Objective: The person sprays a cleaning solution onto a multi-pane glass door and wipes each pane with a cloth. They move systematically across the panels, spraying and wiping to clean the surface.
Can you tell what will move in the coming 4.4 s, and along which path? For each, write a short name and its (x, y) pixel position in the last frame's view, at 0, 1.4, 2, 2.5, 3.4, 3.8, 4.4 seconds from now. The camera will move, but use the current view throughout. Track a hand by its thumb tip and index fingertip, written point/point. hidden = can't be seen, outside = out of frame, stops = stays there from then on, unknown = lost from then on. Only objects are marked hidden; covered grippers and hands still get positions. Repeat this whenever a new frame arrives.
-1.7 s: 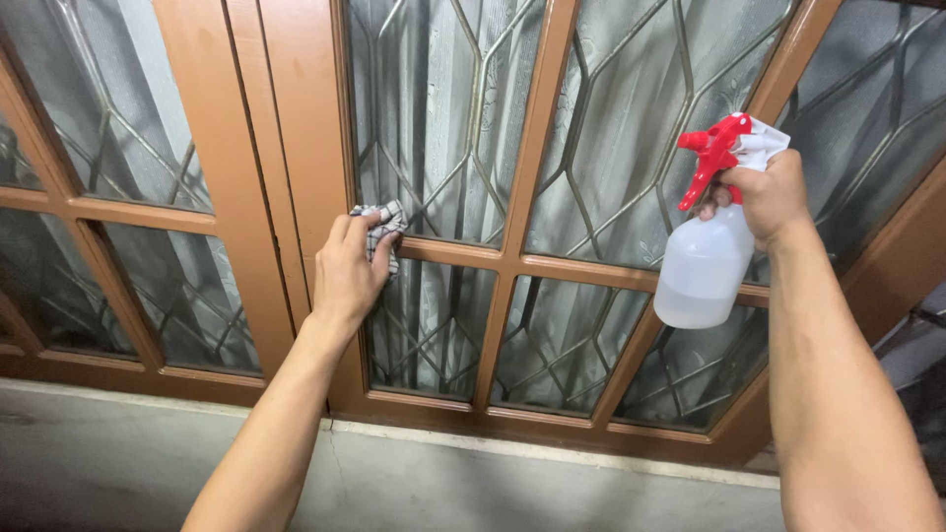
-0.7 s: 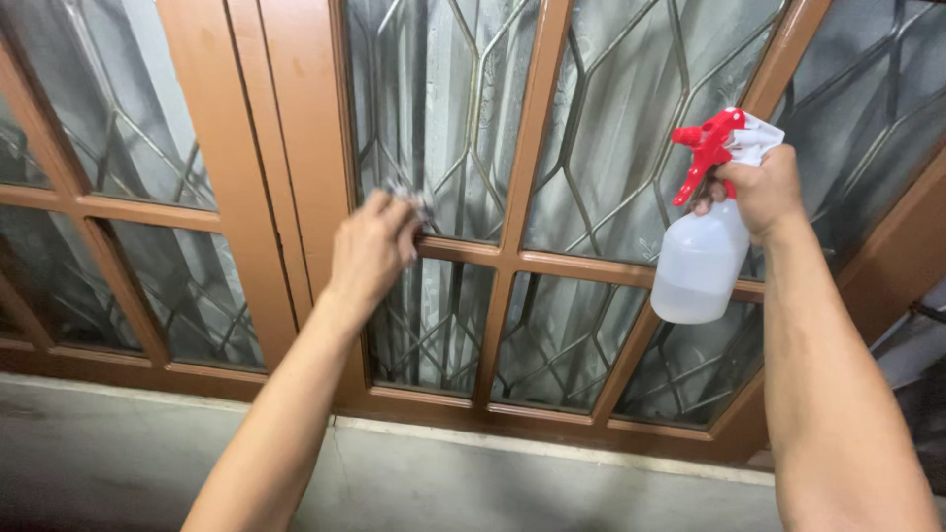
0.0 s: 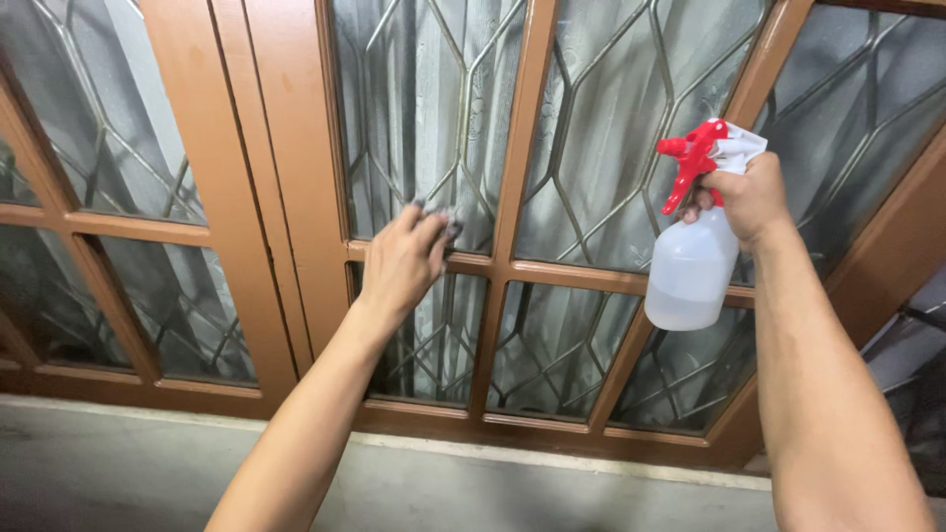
gray checkered cloth: (433, 225) (480, 208) (481, 167) (480, 181) (418, 180) (392, 159) (361, 169)
left hand: (447, 234)/(442, 216) (491, 220)/(491, 201) (495, 184)/(495, 164) (492, 194)/(494, 172) (435, 193)/(434, 167) (408, 180)/(407, 154) (374, 184)/(369, 162)

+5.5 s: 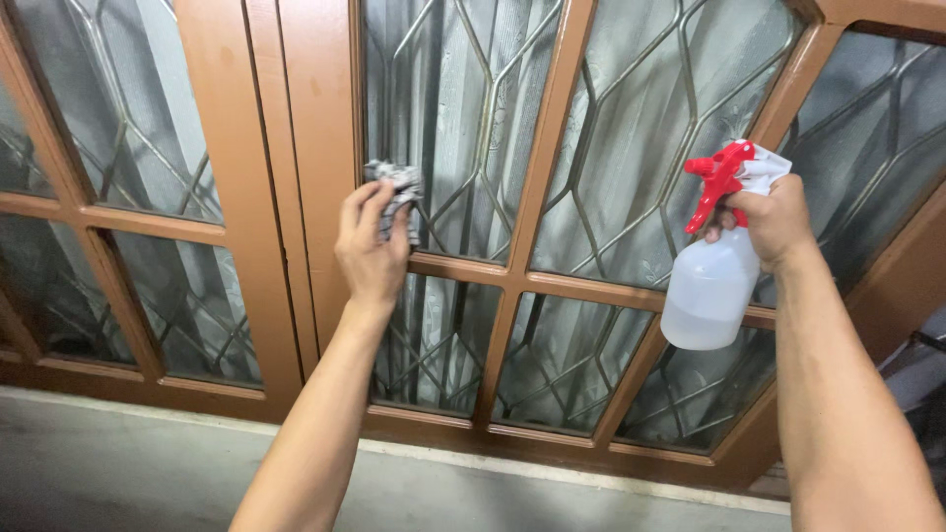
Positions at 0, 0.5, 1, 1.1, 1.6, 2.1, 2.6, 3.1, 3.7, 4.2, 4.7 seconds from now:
translucent spray bottle with red trigger: (720, 256) (716, 253) (717, 250) (719, 253) (723, 251) (722, 250) (725, 249) (726, 246) (744, 179) stops
gray checkered cloth: (395, 192) (390, 174) (427, 171) (398, 184) (425, 187) (494, 200) (515, 151) (525, 90) (520, 75) (529, 10) outside
left hand: (407, 201)/(394, 175) (401, 203)/(387, 158) (451, 204)/(433, 161) (431, 205)/(405, 165) (459, 211)/(441, 169) (515, 240)/(500, 189) (566, 202)/(525, 140) (578, 150)/(534, 80) (581, 140)/(535, 62) (595, 88)/(546, 2) (558, 67)/outside
right hand: (723, 196)/(715, 183) (722, 195)/(714, 183) (723, 195)/(715, 181) (722, 196)/(712, 183) (727, 195)/(719, 183) (726, 194)/(718, 180) (730, 194)/(721, 180) (730, 192)/(720, 178) (751, 110)/(750, 103) (756, 103)/(756, 94) (756, 104)/(758, 91)

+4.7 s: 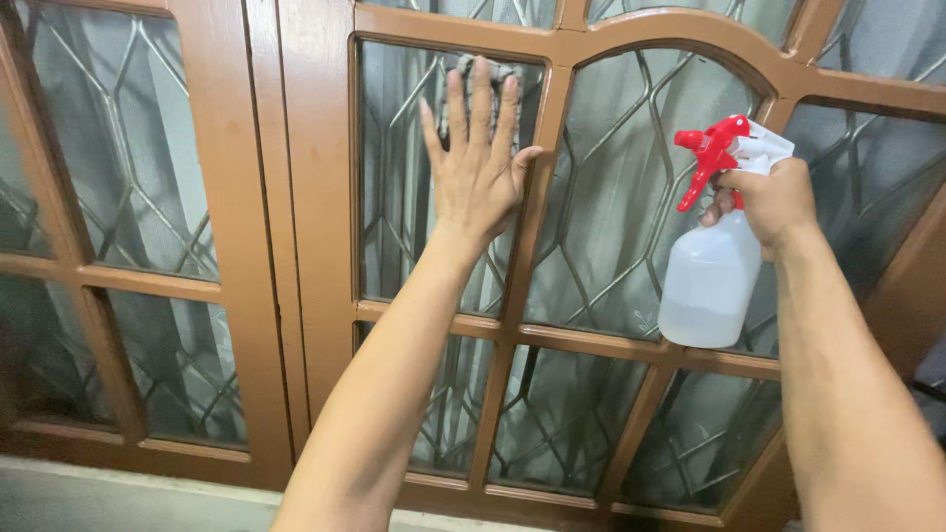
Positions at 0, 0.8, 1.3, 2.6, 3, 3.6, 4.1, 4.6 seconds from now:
gray checkered cloth: (480, 92) (378, 110) (378, 126) (404, 79) (386, 68) (410, 68) (458, 72) (503, 73)
left hand: (534, 150)/(504, 82) (428, 159)/(403, 97) (416, 165)/(398, 106) (414, 114)/(402, 69) (396, 105)/(394, 69) (416, 104)/(416, 68) (462, 110)/(461, 77) (510, 106)/(510, 79)

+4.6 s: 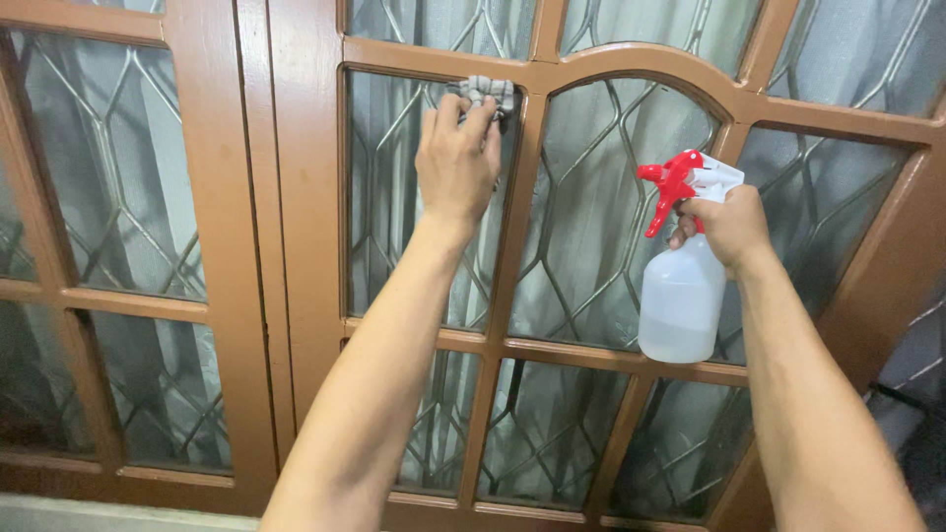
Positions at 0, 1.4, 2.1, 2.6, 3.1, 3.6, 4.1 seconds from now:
gray checkered cloth: (486, 102) (495, 115) (430, 115) (374, 104) (357, 129) (364, 142) (362, 116)
left hand: (494, 132)/(493, 107) (502, 158)/(505, 126) (437, 148)/(436, 120) (386, 141)/(385, 110) (360, 167)/(368, 134) (321, 168)/(356, 150) (327, 123)/(348, 125)

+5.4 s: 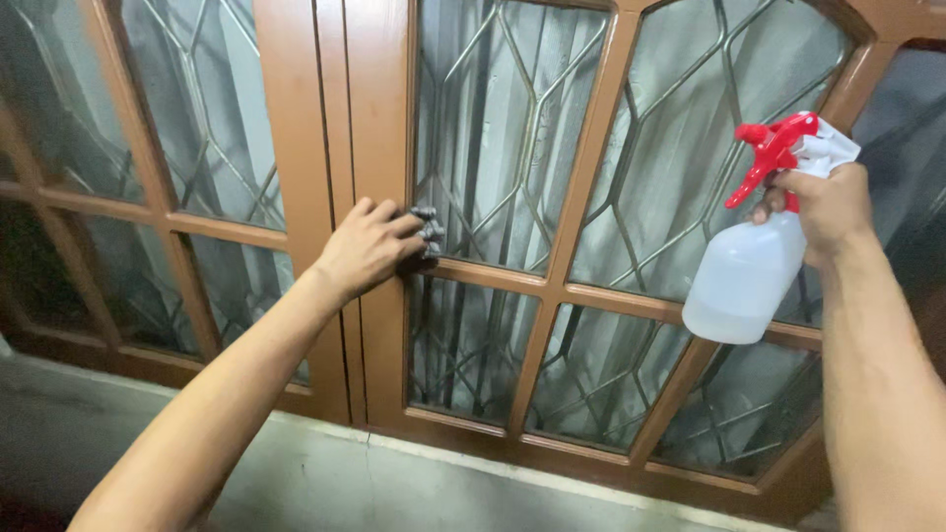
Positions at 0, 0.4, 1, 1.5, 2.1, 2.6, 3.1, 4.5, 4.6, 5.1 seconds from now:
translucent spray bottle with red trigger: (758, 241) (661, 343) (566, 389) (510, 347) (365, 294) (308, 213) (305, 201) (321, 213) stops
gray checkered cloth: (423, 233) (452, 256) (564, 277) (536, 248) (511, 198) (470, 58) (424, 8) (489, 32) (473, 36) (519, 37)
left hand: (401, 246)/(414, 238) (441, 283)/(463, 263) (542, 325)/(552, 291) (510, 393)/(471, 334) (396, 259)/(370, 248) (303, 123)/(313, 165) (294, 117)/(309, 138) (317, 122)/(333, 144) (320, 125)/(335, 146) (321, 125)/(332, 153)
right hand: (770, 175)/(770, 161) (667, 281)/(662, 265) (569, 340)/(552, 307) (502, 299)/(511, 264) (479, 233)/(527, 201) (462, 110)/(456, 60) (407, 59)/(412, 22) (467, 71)/(477, 31) (456, 83)/(462, 44) (498, 82)/(512, 49)

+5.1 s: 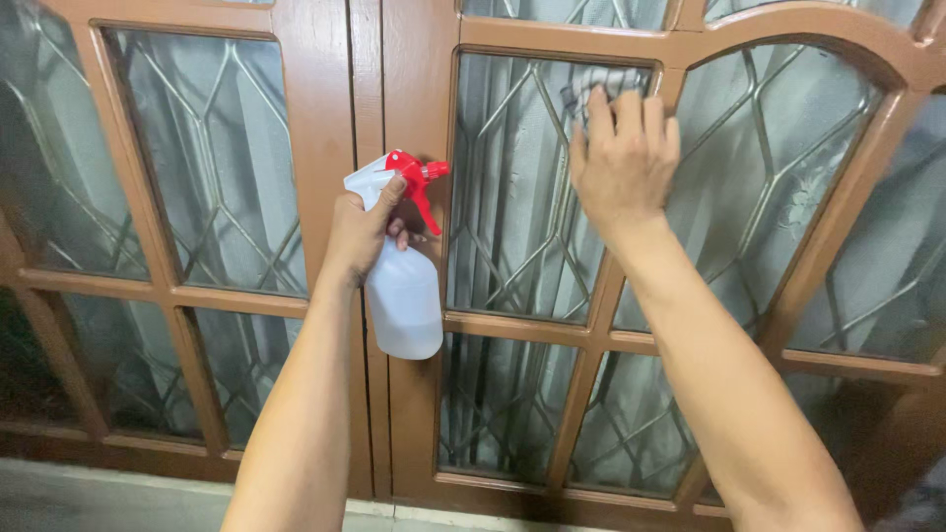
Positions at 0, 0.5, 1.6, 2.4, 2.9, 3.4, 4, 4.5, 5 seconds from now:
translucent spray bottle with red trigger: (399, 262) (404, 265) (405, 266) (403, 269) (399, 267) (397, 268) (392, 270) (393, 289) (392, 301)
gray checkered cloth: (603, 92) (618, 133) (610, 140) (580, 117) (557, 121) (525, 114) (491, 117) (486, 179) (484, 213)
left hand: (402, 178)/(405, 204) (406, 181)/(409, 207) (413, 185)/(413, 212) (408, 184)/(408, 212) (405, 186)/(406, 212) (402, 184)/(405, 208) (397, 188)/(404, 211) (397, 207)/(402, 232) (401, 224)/(402, 254)
right hand: (579, 132)/(597, 103) (600, 139)/(628, 127) (598, 154)/(599, 139) (564, 161)/(545, 130) (558, 156)/(538, 132) (527, 149)/(507, 127) (495, 156)/(468, 132) (500, 213)/(468, 191) (502, 244)/(470, 230)

